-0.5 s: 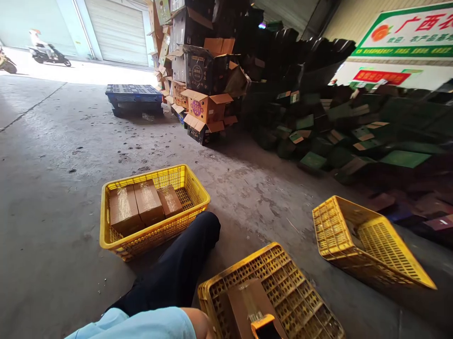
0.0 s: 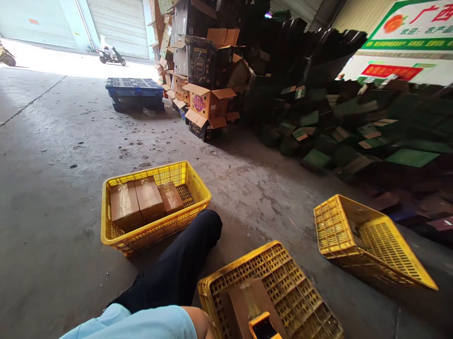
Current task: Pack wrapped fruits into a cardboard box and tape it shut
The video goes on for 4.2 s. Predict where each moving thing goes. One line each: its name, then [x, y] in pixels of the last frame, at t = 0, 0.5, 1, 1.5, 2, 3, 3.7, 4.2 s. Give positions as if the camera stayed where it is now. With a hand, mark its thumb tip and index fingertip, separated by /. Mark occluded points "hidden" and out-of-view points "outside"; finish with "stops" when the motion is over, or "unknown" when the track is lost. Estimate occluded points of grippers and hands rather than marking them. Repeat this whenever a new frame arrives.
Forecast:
small brown cardboard box: hidden outside outside outside [251, 335] outside stops

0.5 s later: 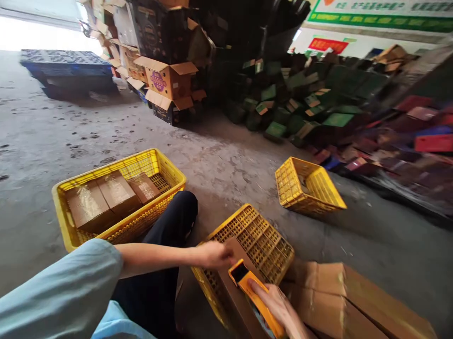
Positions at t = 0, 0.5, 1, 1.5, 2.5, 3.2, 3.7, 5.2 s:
small brown cardboard box: [239, 282] [236, 290] [237, 289] [233, 274] [237, 280] [236, 279] [236, 278] [239, 283]
yellow tape dispenser: [256, 296] [255, 301] [261, 310] [251, 290] [258, 304] [258, 306] [260, 309] [266, 324]
left hand: [228, 257]/[228, 254] [226, 296]/[239, 263] [220, 300]/[237, 264] [218, 279]/[235, 252] [227, 296]/[243, 260] [229, 301]/[246, 266] [230, 304]/[247, 268] [237, 269]/[246, 251]
right hand: [252, 277]/[257, 298] [249, 280]/[253, 297] [254, 288]/[259, 307] [249, 272]/[250, 291] [256, 286]/[259, 306] [255, 284]/[257, 306] [257, 288]/[260, 308] [262, 299]/[265, 322]

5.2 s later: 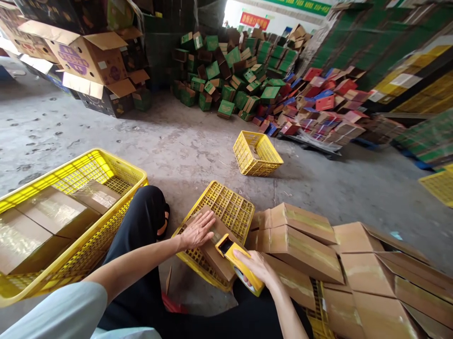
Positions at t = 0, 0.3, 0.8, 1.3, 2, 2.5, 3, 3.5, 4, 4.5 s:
yellow tape dispenser: [239, 264] [240, 265] [240, 265] [246, 272] [247, 272] [248, 273] stops
left hand: [212, 235]/[217, 218] [212, 220]/[213, 208] [212, 218]/[215, 207] [212, 218]/[214, 207] [212, 218]/[214, 207] [212, 218]/[214, 207] [212, 218]/[214, 207] [212, 217]/[214, 207] [213, 228]/[218, 219] [213, 227]/[218, 219]
right hand: [233, 249]/[239, 263] [234, 250]/[239, 264] [235, 254]/[238, 263] [239, 260]/[244, 270] [240, 261]/[248, 272] [241, 262]/[249, 274] [241, 262]/[249, 274] [244, 262]/[251, 274] [241, 263]/[251, 276] [241, 265]/[251, 277]

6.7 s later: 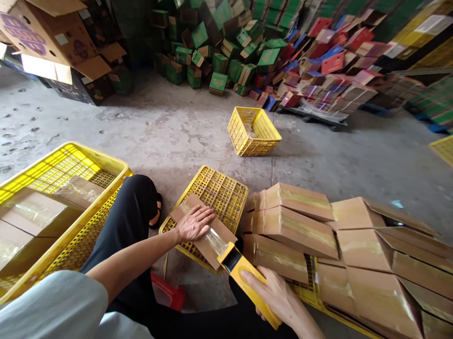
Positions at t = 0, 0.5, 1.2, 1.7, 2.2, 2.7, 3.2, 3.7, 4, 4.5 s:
small brown cardboard box: [203, 231] [203, 230] [204, 232] [203, 221] [205, 227] [205, 224] [199, 212] stops
yellow tape dispenser: [248, 282] [254, 288] [254, 289] [244, 276] [249, 285] [247, 280] [234, 262] [237, 262] [237, 262] [243, 268]
left hand: [208, 226]/[215, 215] [209, 227]/[216, 215] [208, 257]/[219, 231] [201, 239]/[215, 214] [204, 253]/[219, 230] [200, 248]/[215, 227] [203, 243]/[215, 217] [205, 245]/[217, 218] stops
right hand: [242, 268]/[250, 282] [246, 272]/[253, 285] [246, 271]/[253, 285] [239, 260]/[243, 272] [242, 267]/[248, 281] [241, 263]/[245, 277] [231, 246]/[234, 259] [232, 249]/[237, 261] [233, 250]/[238, 261] [237, 252]/[242, 265]

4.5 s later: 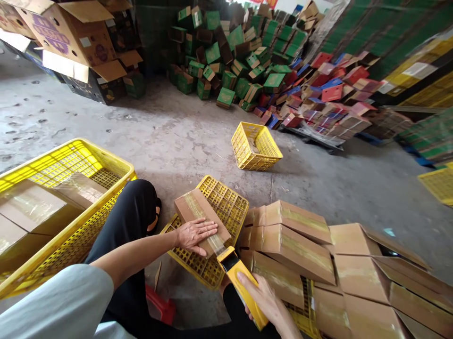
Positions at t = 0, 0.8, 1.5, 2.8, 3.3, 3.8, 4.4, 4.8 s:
yellow tape dispenser: [241, 285] [243, 291] [244, 292] [248, 301] [250, 303] [254, 309] [257, 310] [258, 315]
left hand: [205, 256]/[218, 229] [208, 273]/[222, 242] [202, 256]/[215, 228] [207, 265]/[221, 238] [207, 264]/[221, 238] [207, 267]/[222, 238] [206, 267]/[221, 237] [204, 266]/[220, 242]
right hand: [236, 269]/[240, 282] [238, 275]/[242, 288] [240, 277]/[243, 292] [245, 285]/[245, 296] [248, 287]/[248, 298] [249, 290]/[253, 305] [253, 293]/[253, 305] [254, 294]/[256, 310]

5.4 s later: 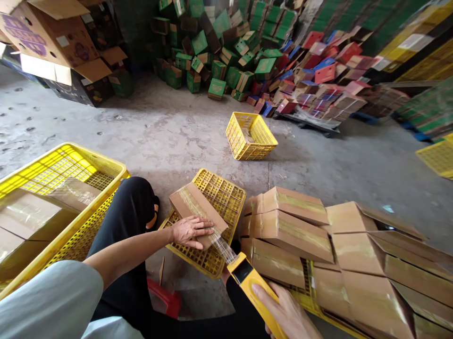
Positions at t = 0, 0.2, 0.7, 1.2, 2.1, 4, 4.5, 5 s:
small brown cardboard box: [198, 217] [199, 216] [198, 217] [198, 217] [199, 216] [190, 209] [190, 206] [190, 211]
yellow tape dispenser: [256, 293] [260, 296] [262, 304] [261, 300] [268, 310] hidden [220, 231] [223, 243]
left hand: [202, 251]/[215, 231] [202, 251]/[216, 230] [209, 251]/[217, 232] [205, 251]/[214, 231] [198, 198]/[195, 185] [173, 180]/[175, 179] [171, 175]/[173, 183] [176, 173]/[175, 185]
right hand: [252, 279]/[256, 295] [257, 283]/[260, 297] [256, 284]/[261, 301] [259, 286]/[261, 298] [259, 285]/[264, 304] unknown

